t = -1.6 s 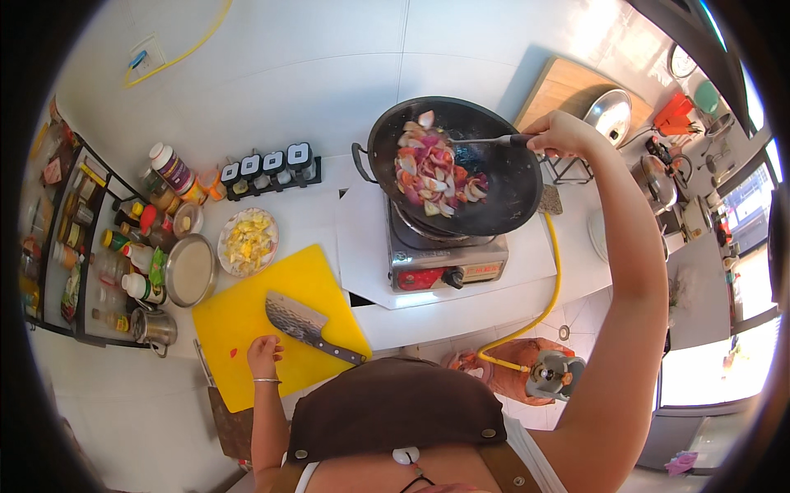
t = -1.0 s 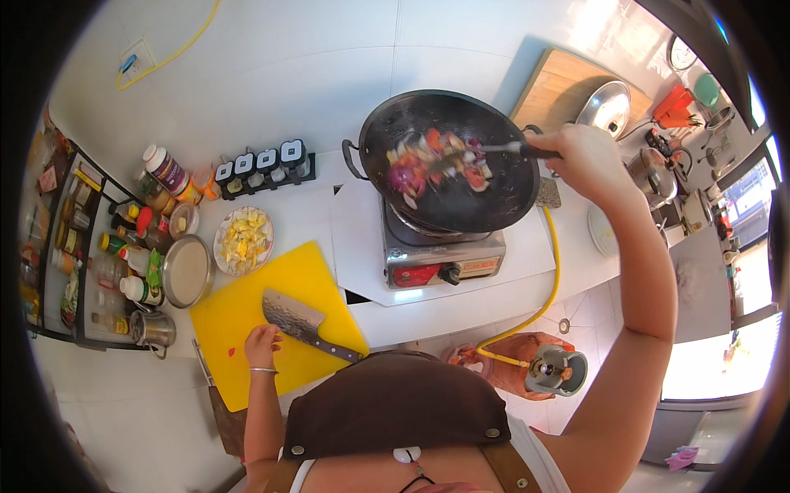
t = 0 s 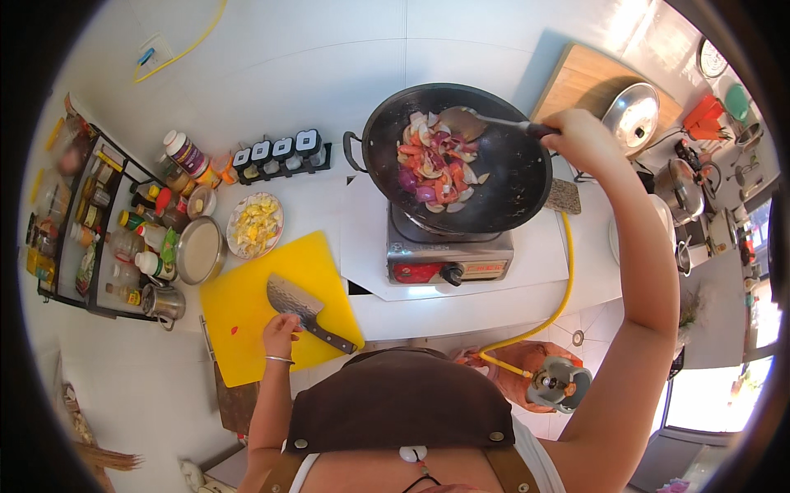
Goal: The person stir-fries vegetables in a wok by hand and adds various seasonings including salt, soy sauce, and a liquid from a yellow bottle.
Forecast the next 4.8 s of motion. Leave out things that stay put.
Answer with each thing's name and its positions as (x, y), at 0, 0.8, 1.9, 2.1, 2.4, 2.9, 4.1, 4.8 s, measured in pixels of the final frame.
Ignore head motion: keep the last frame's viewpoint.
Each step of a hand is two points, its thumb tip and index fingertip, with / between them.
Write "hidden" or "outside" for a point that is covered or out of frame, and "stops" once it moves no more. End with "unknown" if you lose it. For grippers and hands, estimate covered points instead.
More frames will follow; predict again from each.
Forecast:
metal spatula with dark handle: (502, 122) (496, 127) (503, 191) stops
clear bottle of dark sauce: (122, 274) (122, 274) (121, 274) (113, 280) (104, 314) hidden (304, 256) (360, 191)
white bottle cap: hidden (101, 274) (111, 271) (100, 276) (88, 309) hidden (555, 214) (590, 281)
chopped onions and tomatoes: (437, 163) (440, 164) (455, 179) stops
left hand: (293, 318)/(295, 320) (291, 319)/(291, 321) (133, 267)/(123, 264) (125, 268)/(112, 262) (112, 297)/(90, 281) (223, 316)/(188, 290) (313, 264)/(314, 211) (361, 197)/(351, 157)
right hand: (551, 142)/(549, 135) (564, 178)/(544, 144) (466, 248)/(441, 200) (347, 226)/(324, 195) (198, 288)/(178, 272) (208, 320)/(207, 311) (529, 230)/(547, 170) (560, 273)/(567, 238)

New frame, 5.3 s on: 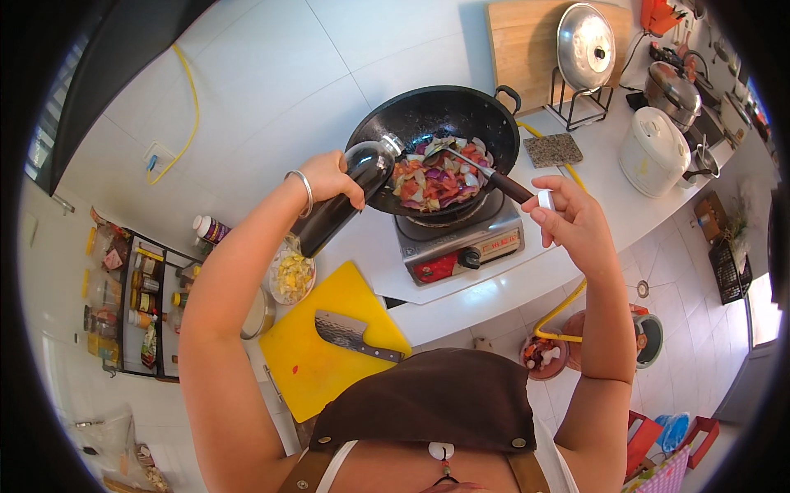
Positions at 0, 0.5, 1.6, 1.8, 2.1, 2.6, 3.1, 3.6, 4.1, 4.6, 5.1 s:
metal spatula with dark handle: (478, 168) (478, 168) (478, 168) (478, 168) (478, 168) (478, 168) (478, 168) (536, 150) (510, 162) (480, 164) (463, 129)
clear bottle of dark sauce: (346, 195) (347, 191) (272, 286) (244, 334) (226, 342) (160, 349) (183, 343) (193, 339) (188, 339) stops
white bottle cap: (546, 200) (536, 192) (330, 209) (290, 270) (264, 292) (165, 328) (183, 332) (190, 332) hidden hidden hidden
chopped onions and tomatoes: (441, 175) (441, 175) (441, 175) (441, 175) (441, 175) (441, 175) (441, 175) (441, 175) (441, 175) (395, 181) (417, 174)
left hand: (355, 205)/(343, 175) (358, 200)/(342, 174) (320, 295)/(331, 243) (304, 335)/(316, 288) (286, 342)/(261, 315) (187, 343)/(162, 341) (206, 339)/(191, 343) (215, 339)/(209, 348) (197, 342)/(193, 349) (307, 357)/(300, 352) (325, 361)/(316, 356)
right hand: (534, 211)/(535, 189) (528, 203)/(528, 182) (348, 220)/(315, 201) (311, 272)/(276, 260) (265, 303)/(266, 286) (274, 332)/(258, 314) (358, 285)/(342, 266) (597, 176)/(588, 137) (540, 191)/(518, 153) (542, 159)/(513, 135) (504, 132)/(481, 119)

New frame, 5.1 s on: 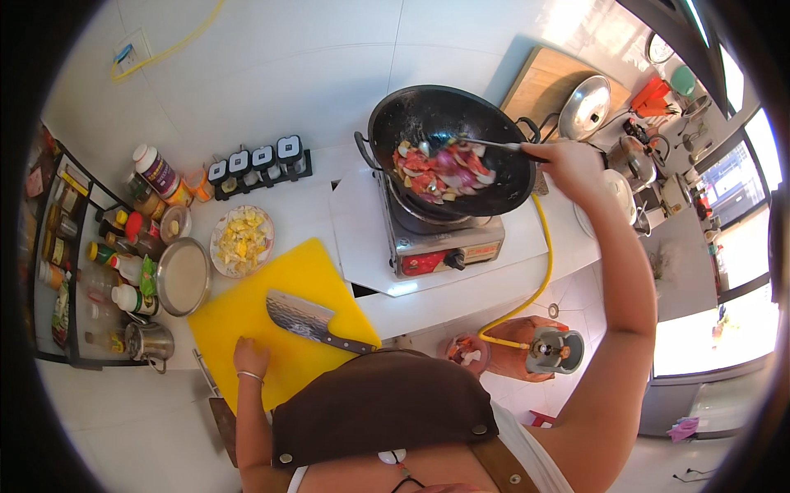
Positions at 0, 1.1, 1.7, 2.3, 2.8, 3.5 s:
metal spatula with dark handle: (499, 144) (475, 125) (503, 148) (481, 134) (503, 152) (554, 175)
chopped onions and tomatoes: (442, 169) (423, 160) (444, 158) (427, 164) (445, 162) (454, 173)
right hand: (548, 165)/(531, 146) (530, 131)/(519, 122) (565, 158)/(551, 140) (540, 140)/(532, 130) (563, 166)/(549, 147) (617, 183)/(598, 163)

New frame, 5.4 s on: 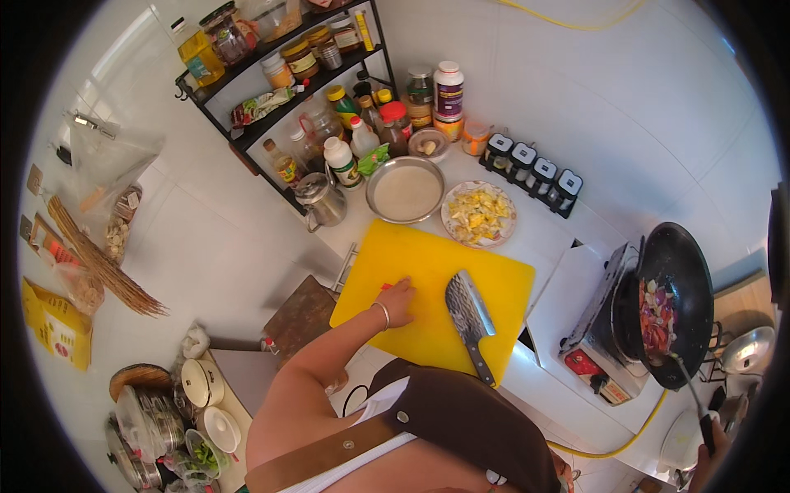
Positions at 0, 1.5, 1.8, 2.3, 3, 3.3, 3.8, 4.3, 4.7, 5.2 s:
metal spatula with dark handle: (693, 392) (671, 372) (671, 372) (671, 372) (685, 395) (681, 401) (686, 405) (688, 404) (694, 406) (689, 339)
plastic soy sauce jug with red cap: (364, 138) (367, 136) (358, 119) (464, 153) (645, 273) (656, 261) (657, 260) (646, 250) (657, 257) (685, 253)
left hand: (412, 314)/(412, 289) (364, 132)/(357, 136) (351, 107)/(343, 111) (444, 101)/(438, 106) (695, 284)/(691, 270) (701, 269)/(698, 254) (696, 272)/(695, 257) (685, 259)/(683, 242) (707, 258)/(701, 244) (713, 205)/(691, 203)
right hand: (705, 452)/(718, 419) (602, 443)/(620, 424) (601, 425)/(618, 407) (656, 423)/(678, 394) (658, 445)/(679, 426) (656, 452)/(675, 436) (668, 454)/(674, 451) (672, 454)/(679, 449) (685, 454)/(695, 440) (687, 393)/(700, 365)

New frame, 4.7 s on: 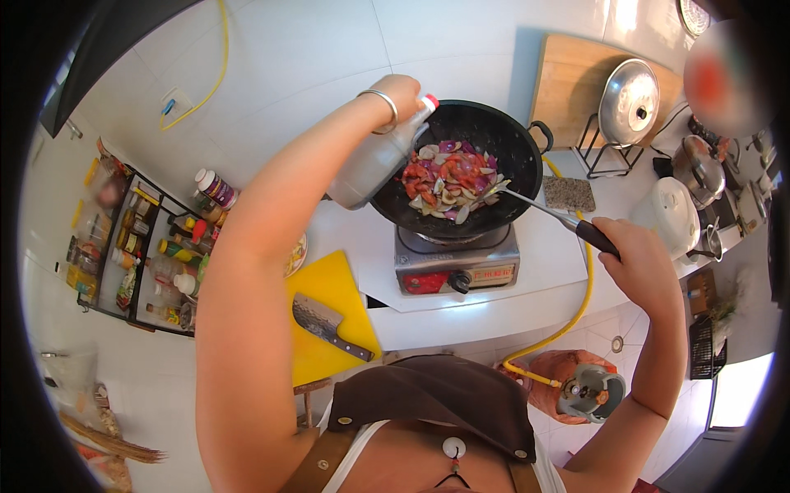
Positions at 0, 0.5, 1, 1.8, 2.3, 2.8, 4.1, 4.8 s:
metal spatula with dark handle: (546, 210) (470, 172) (540, 195) (474, 161) (427, 140) (500, 205) (471, 214) (471, 214)
plastic soy sauce jug with red cap: (377, 157) (310, 149) (170, 240) (191, 260) (195, 261) stops
green and yellow squeeze bottle: (176, 251) (176, 251) (176, 251) (176, 251) (176, 251) (176, 251) (172, 245) (149, 232)
chopped onions and tomatoes: (451, 180) (453, 181) (457, 181) (438, 176) (425, 174) (444, 186) (446, 179) (446, 179)
left hand: (422, 103)/(409, 102) (293, 98)/(287, 118) (157, 223)/(158, 232) (183, 257)/(185, 263) (198, 248)/(195, 255) (173, 268)/(172, 270) (171, 245)/(167, 237) (161, 233)/(110, 207)
right hand: (607, 255)/(602, 231) (535, 208)/(513, 174) (629, 214)/(603, 179) unknown

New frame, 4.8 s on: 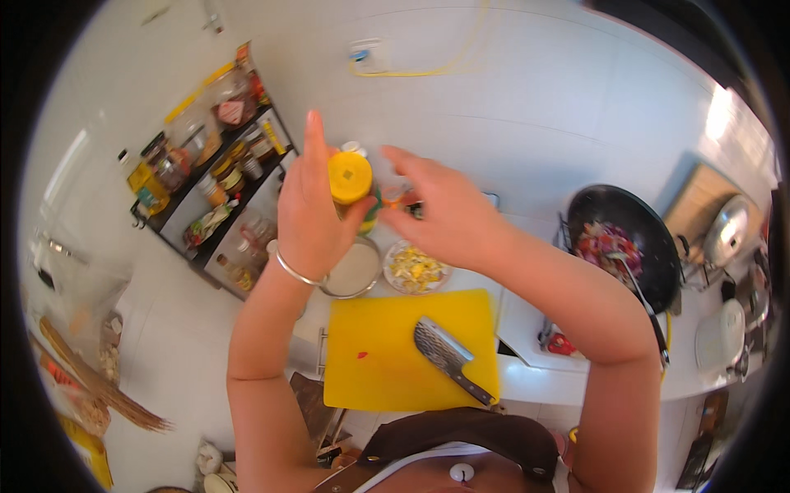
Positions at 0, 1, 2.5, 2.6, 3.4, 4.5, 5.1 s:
green and yellow squeeze bottle: (353, 189) (595, 186) (648, 140) (647, 141) (473, 157) (263, 220) (270, 212)
left hand: (365, 198)/(317, 117) (578, 186)/(577, 162) (656, 159)/(649, 130) (654, 159)/(647, 129) (456, 151)/(458, 150) (250, 220)/(262, 212) (264, 217)/(274, 215)
right hand: (395, 217)/(392, 159) (677, 220)/(678, 194) (641, 169)/(648, 146) (640, 169)/(647, 147) (563, 134)/(551, 158) (398, 216)/(398, 214) (587, 239)/(581, 235)

